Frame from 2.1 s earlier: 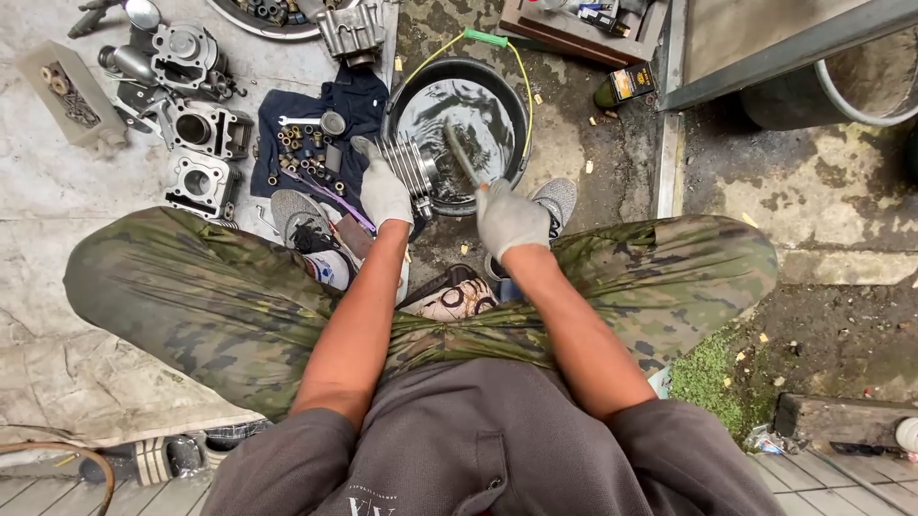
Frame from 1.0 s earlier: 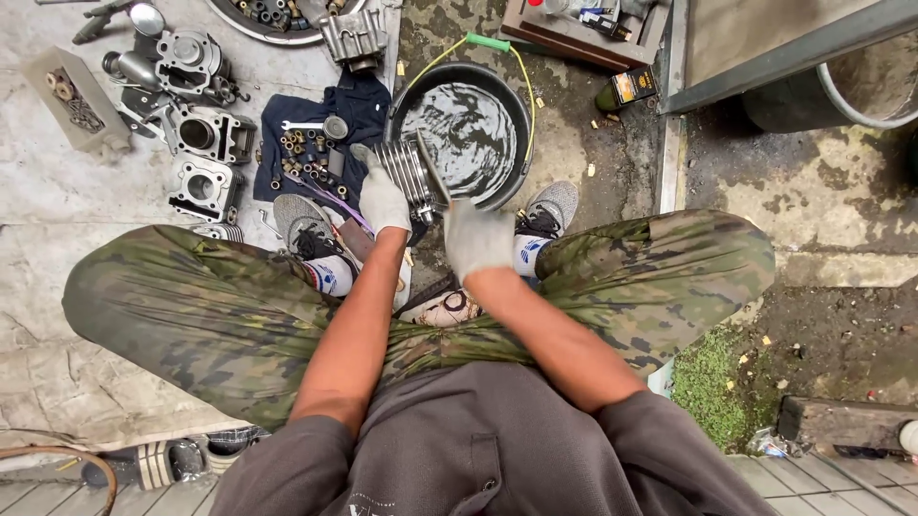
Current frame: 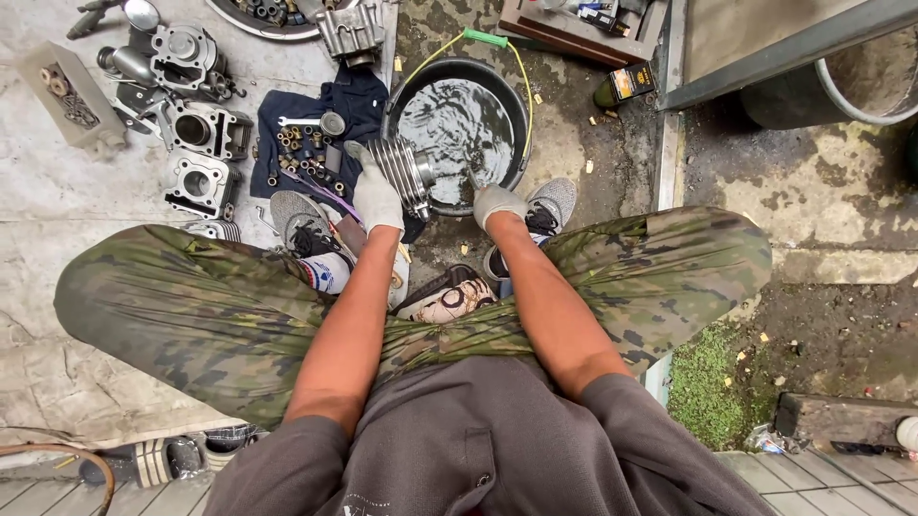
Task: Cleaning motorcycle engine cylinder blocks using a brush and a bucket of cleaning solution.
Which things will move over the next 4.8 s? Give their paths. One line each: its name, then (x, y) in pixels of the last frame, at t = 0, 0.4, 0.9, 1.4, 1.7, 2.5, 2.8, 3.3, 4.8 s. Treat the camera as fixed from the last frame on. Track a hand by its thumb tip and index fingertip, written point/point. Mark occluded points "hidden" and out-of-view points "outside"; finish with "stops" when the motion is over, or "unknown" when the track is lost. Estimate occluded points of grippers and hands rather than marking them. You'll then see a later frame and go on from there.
long-handled scrub brush: (472, 175) (446, 159) (427, 131) (464, 135) (468, 176) (432, 156) (434, 164) (427, 130) (470, 169)
left hand: (376, 173)/(362, 152) (381, 176)/(369, 155) (377, 155)/(379, 154) (379, 168)/(363, 138) (382, 172)/(361, 142) (380, 168)/(370, 150) (378, 172)/(370, 154) (378, 167)/(372, 151) (380, 162)/(373, 143)
right hand: (479, 190)/(489, 202) (463, 192)/(478, 213) (443, 177)/(452, 195) (476, 163)/(486, 180) (482, 190)/(491, 205) (449, 192)/(459, 206) (455, 204)/(464, 217) (445, 176)/(457, 186) (480, 186)/(490, 196)

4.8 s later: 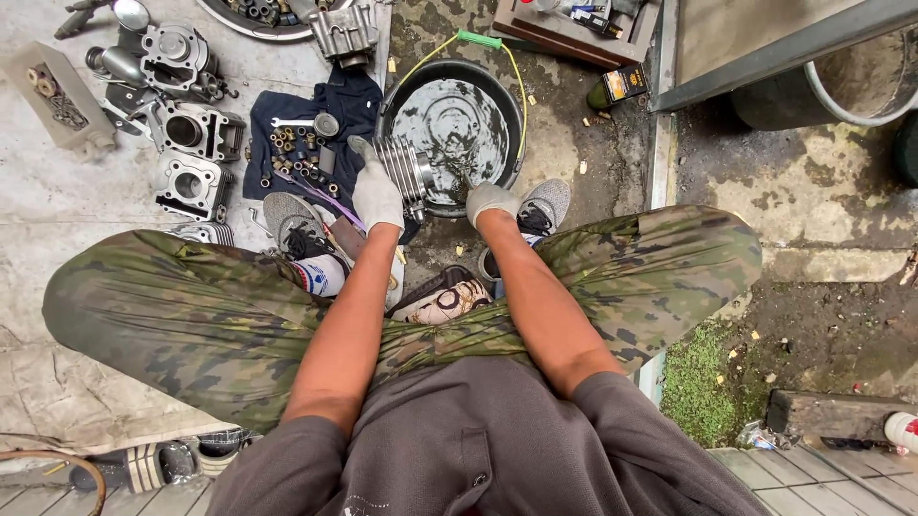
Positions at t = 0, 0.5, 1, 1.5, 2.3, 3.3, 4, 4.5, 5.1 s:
long-handled scrub brush: (465, 173) (433, 157) (427, 136) (471, 155) (428, 149) (427, 159) (428, 159) (467, 175) (433, 154)
right hand: (474, 191)/(484, 201) (451, 195)/(465, 210) (447, 177)/(456, 187) (485, 174)/(491, 191) (450, 189)/(457, 198) (444, 198)/(452, 216) (444, 197)/(454, 211) (477, 191)/(486, 203) (452, 191)/(460, 203)

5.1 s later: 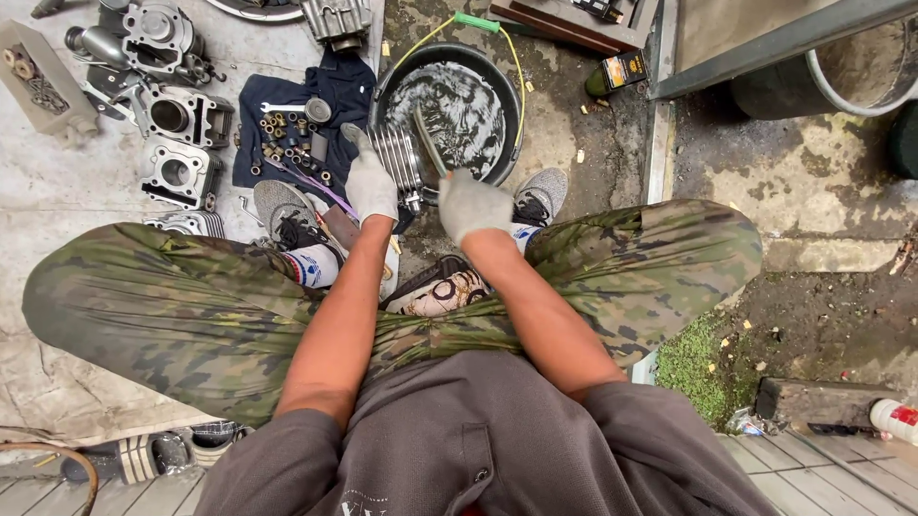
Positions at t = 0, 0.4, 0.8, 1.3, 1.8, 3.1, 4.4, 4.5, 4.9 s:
long-handled scrub brush: (429, 143) (430, 137) (424, 127) (462, 135) (444, 154) (422, 124) (423, 140) stops
right hand: (448, 181)/(457, 193) (444, 175)/(454, 189) (446, 168)/(452, 182) (478, 156)/(485, 172) (465, 170)/(476, 188) (447, 173)/(453, 182) stops

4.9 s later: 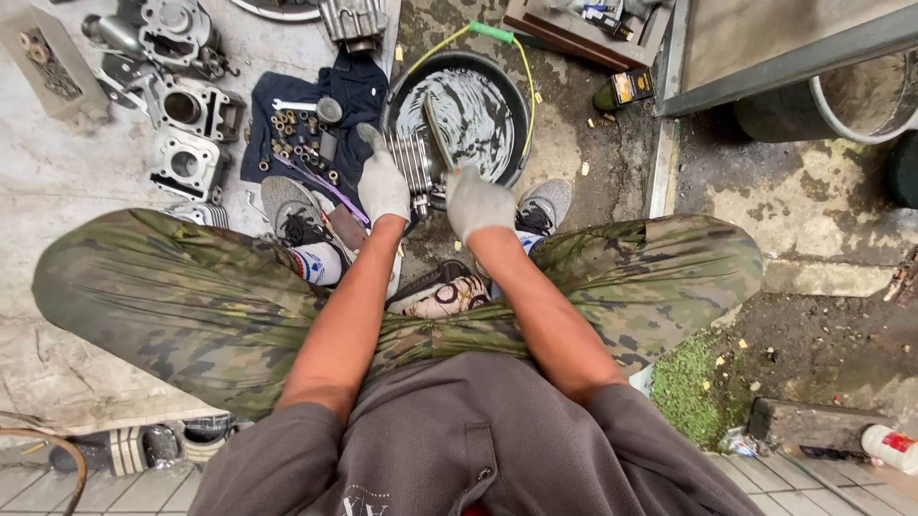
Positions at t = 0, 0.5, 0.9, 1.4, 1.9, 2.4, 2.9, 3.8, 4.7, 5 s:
long-handled scrub brush: (438, 136) (438, 164) (439, 165) (433, 139) (439, 155) (437, 144) (440, 151) (438, 159) (436, 137) (442, 152)
right hand: (452, 177)/(465, 189) (454, 204)/(464, 217) (459, 202)/(467, 217) (452, 176)/(461, 190) (457, 192)/(468, 206) (454, 185)/(463, 199) (457, 184)/(469, 198) (459, 199)/(467, 210) (458, 175)/(466, 186) (466, 190)/(478, 201)

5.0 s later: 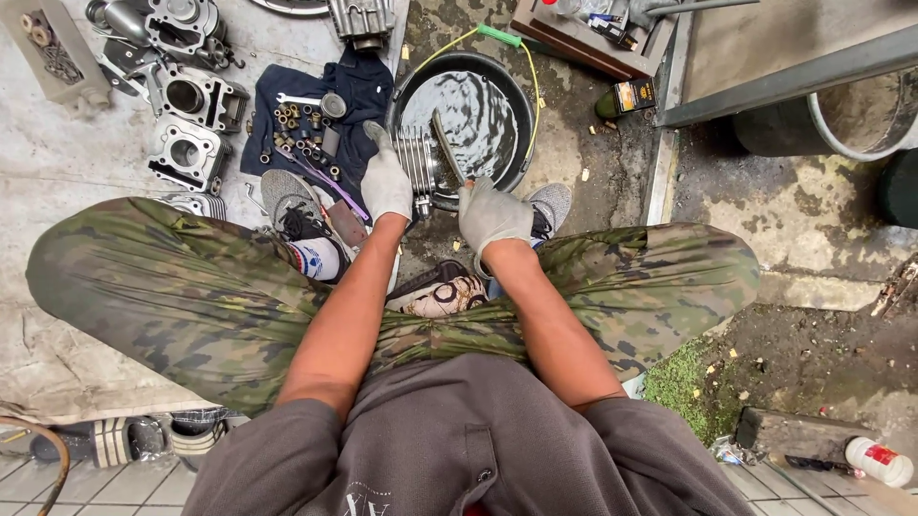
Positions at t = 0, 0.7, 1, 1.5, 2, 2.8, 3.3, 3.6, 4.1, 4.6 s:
long-handled scrub brush: (448, 149) (474, 173) (472, 156) (457, 157) (453, 168) (445, 132) (447, 145) (443, 132) (448, 161) (465, 143)
right hand: (470, 188)/(482, 200) (490, 185)/(497, 200) (492, 180)/(501, 196) (480, 188)/(494, 207) (471, 206)/(483, 221) (459, 174)/(467, 189) (466, 181)/(473, 198) (461, 170)/(470, 183) (468, 196)/(476, 209) (481, 173)/(491, 192)

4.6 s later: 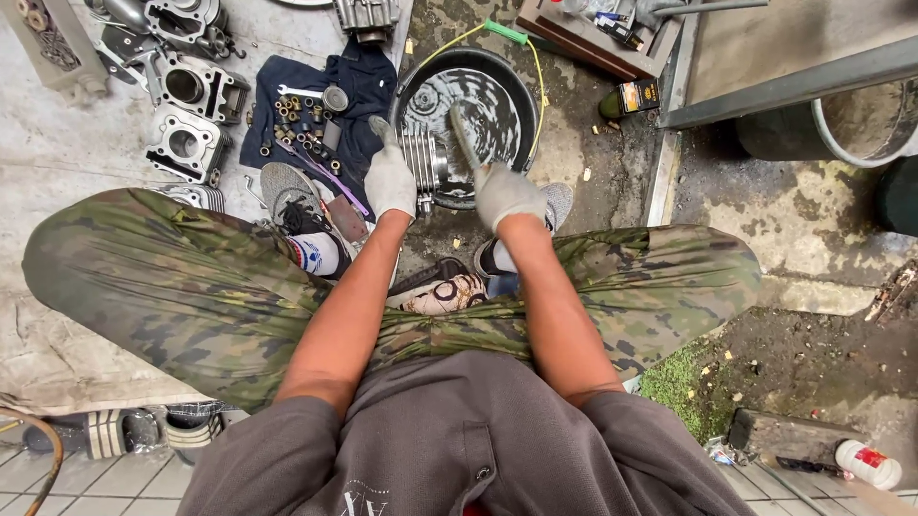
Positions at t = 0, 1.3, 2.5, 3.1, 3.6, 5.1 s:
finned metal cylinder block: (419, 158) (419, 156) (405, 160) (394, 164) (401, 163) (406, 165)
long-handled scrub brush: (465, 139) (446, 132) (471, 166) (467, 136) (448, 138) (458, 136)
left hand: (390, 158)/(375, 123) (392, 158)/(378, 127) (379, 159)/(367, 138) (348, 127)/(361, 152) (372, 118)/(369, 160) (364, 125)/(371, 158)
right hand: (481, 170)/(490, 190) (462, 172)/(469, 186) (484, 179)/(491, 192) (483, 161)/(490, 178) (459, 172)/(470, 189) (474, 165)/(482, 179)

